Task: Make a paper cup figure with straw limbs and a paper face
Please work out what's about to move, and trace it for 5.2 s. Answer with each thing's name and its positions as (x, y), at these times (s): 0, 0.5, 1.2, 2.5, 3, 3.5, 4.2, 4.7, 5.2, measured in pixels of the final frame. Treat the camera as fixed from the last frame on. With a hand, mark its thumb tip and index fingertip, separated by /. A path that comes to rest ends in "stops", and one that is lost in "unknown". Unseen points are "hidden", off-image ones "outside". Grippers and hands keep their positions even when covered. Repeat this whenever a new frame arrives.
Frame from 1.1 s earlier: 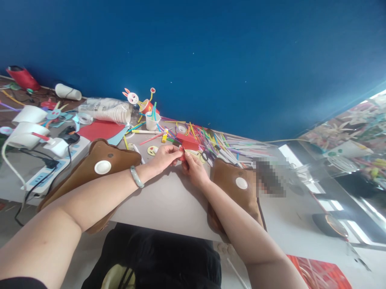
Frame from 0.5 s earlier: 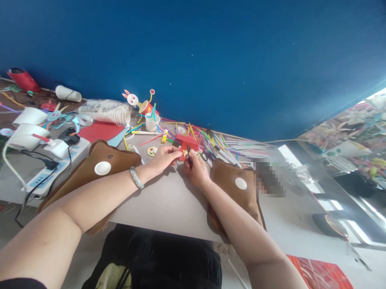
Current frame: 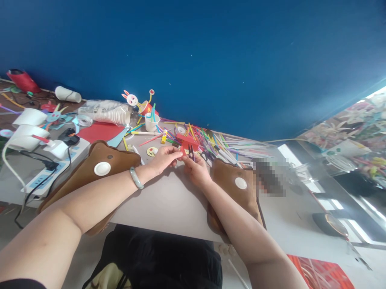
small black scissors: (191, 153) (195, 152) (195, 152) (187, 162) stops
left hand: (183, 153)/(181, 158) (192, 162)/(184, 167) (187, 156)/(183, 161) (185, 153)/(182, 156) (181, 153)/(181, 156) (181, 152)/(180, 156) (181, 152)/(181, 155) (180, 148)/(181, 154) (184, 152)/(180, 155)
right hand: (183, 156)/(185, 158) (191, 158)/(194, 162) (186, 156)/(195, 162) (189, 151)/(184, 163) (188, 149)/(183, 162) stops

